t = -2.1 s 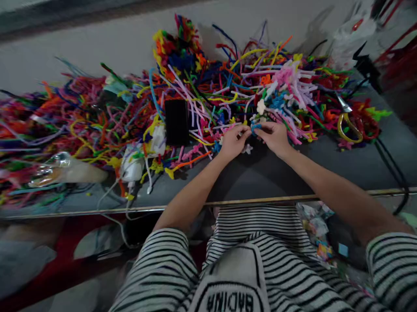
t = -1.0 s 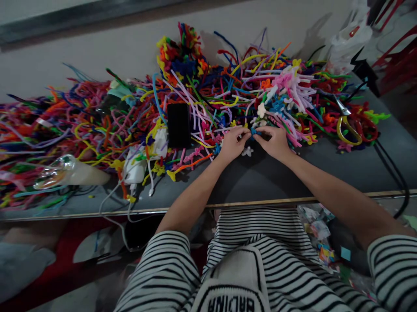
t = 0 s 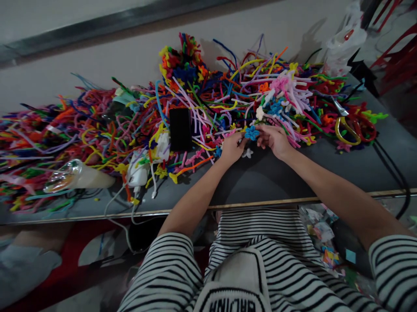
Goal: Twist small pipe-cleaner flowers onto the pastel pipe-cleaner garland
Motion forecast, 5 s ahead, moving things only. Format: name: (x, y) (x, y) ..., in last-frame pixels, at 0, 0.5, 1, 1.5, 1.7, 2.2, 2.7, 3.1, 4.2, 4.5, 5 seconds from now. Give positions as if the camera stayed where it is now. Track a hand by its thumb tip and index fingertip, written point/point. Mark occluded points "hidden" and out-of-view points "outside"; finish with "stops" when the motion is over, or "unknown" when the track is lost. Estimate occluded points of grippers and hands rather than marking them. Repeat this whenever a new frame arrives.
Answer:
left hand: (248, 137)/(249, 138) (250, 136)/(250, 130) (255, 141)/(254, 130) (254, 138)/(252, 129) (250, 135)/(250, 131) (250, 135)/(250, 132) (248, 134)/(249, 132) (248, 135)/(250, 136) (247, 133)/(248, 135) (252, 135)/(251, 138) (255, 136)/(253, 142)
right hand: (260, 127)/(252, 129) (253, 135)/(253, 137) (252, 137)/(252, 140) (254, 138)/(253, 140) (252, 137)/(252, 136) (252, 136)/(252, 136) (252, 133)/(253, 137) (251, 136)/(254, 140) (254, 132)/(253, 131) (252, 134)/(251, 134) (252, 134)/(253, 137)

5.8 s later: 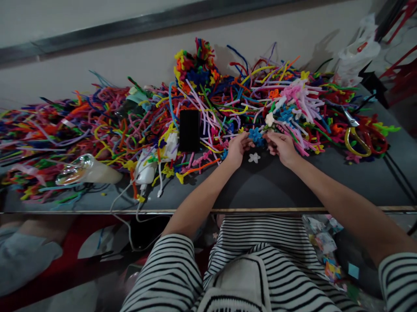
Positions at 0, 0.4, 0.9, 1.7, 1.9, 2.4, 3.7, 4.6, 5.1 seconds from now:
blue pipe-cleaner flower: (255, 136) (249, 127) (251, 131) hidden hidden hidden (249, 143) stops
light pink pipe cleaner: hidden hidden hidden hidden hidden hidden hidden (254, 95) (255, 111)
left hand: (246, 131)/(250, 137) (231, 126)/(248, 124) (231, 126)/(252, 121) (248, 133)/(255, 127) (249, 134)/(255, 128) (260, 146)/(267, 140) (269, 154)/(267, 156) (266, 155)/(271, 154) (264, 154)/(268, 153)
right hand: (266, 134)/(264, 139) (265, 135)/(266, 141) (265, 135)/(264, 140) (254, 170)/(255, 169) (254, 162)/(249, 158) (260, 155)/(257, 153) unknown

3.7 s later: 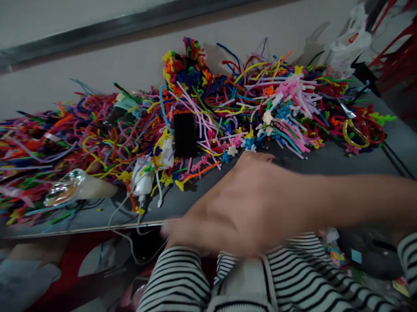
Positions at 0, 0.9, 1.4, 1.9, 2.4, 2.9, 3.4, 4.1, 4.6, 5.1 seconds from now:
light pink pipe cleaner: hidden (248, 93) (251, 109) (254, 125) (257, 142) (262, 139) (265, 140) (265, 140) (281, 132) (289, 128)
left hand: (269, 153)/(268, 155) (267, 154)/(272, 153) (265, 153)/(269, 151) (266, 151)/(269, 151) (253, 132)/(262, 143) (257, 135)/(264, 141) (268, 152)/(269, 140) (262, 142)/(262, 152) (254, 139)/(256, 145) (260, 142)/(261, 145)

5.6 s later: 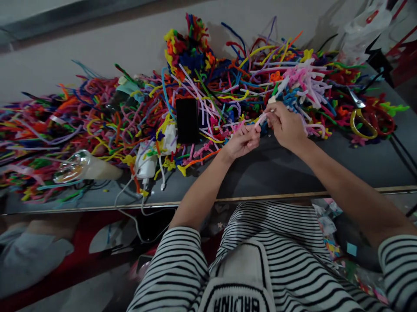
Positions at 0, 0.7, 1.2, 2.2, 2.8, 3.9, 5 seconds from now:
light pink pipe cleaner: (263, 117) (261, 127) (264, 124) (261, 133) (262, 132) (264, 137) (260, 125)
left hand: (259, 128)/(259, 129) (255, 132)/(262, 125) (260, 134)/(266, 123) (259, 133)/(260, 133) (261, 134)/(262, 133) (262, 137)/(261, 140) (260, 124)/(262, 126)
right hand: (268, 114)/(263, 112) (260, 129)/(261, 136) (264, 125)/(264, 132) (263, 134)/(264, 138) (260, 135)/(262, 138) (263, 137)/(264, 141) (260, 128)/(263, 135)

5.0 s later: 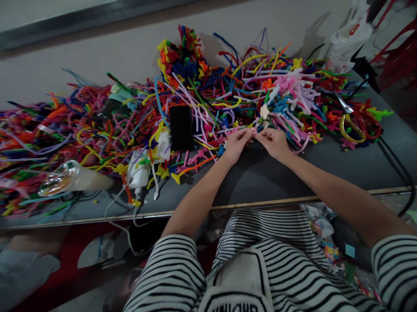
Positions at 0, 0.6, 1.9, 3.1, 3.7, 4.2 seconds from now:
light pink pipe cleaner: (254, 132) (257, 133) (256, 137) (258, 147) (256, 140) (255, 138)
left hand: (254, 130)/(256, 132) (255, 132)/(254, 138) (254, 137)/(253, 139) (254, 145)/(256, 145) (255, 139)/(255, 137) (254, 135)/(254, 141)
right hand: (253, 135)/(257, 141) (266, 126)/(263, 124) (257, 140)/(256, 141) (257, 147)/(258, 148) (258, 139)/(259, 141) (257, 141)/(257, 142)

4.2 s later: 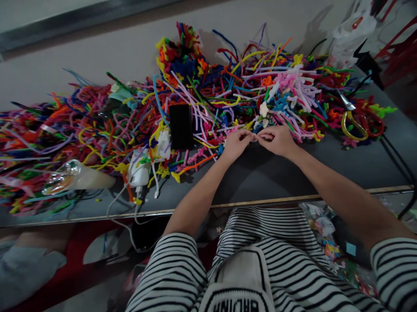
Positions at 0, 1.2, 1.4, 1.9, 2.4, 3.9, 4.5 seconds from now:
left hand: (254, 134)/(254, 139) (263, 140)/(263, 139) (262, 140)/(264, 135) (256, 134)/(259, 128) (249, 137)/(257, 133) (254, 137)/(252, 139) (255, 133)/(257, 134)
right hand: (257, 139)/(257, 140) (265, 124)/(265, 124) (260, 130)/(258, 132) (256, 131)/(256, 135) (258, 137)/(261, 144) (259, 141)/(258, 142) (255, 137)/(258, 140)

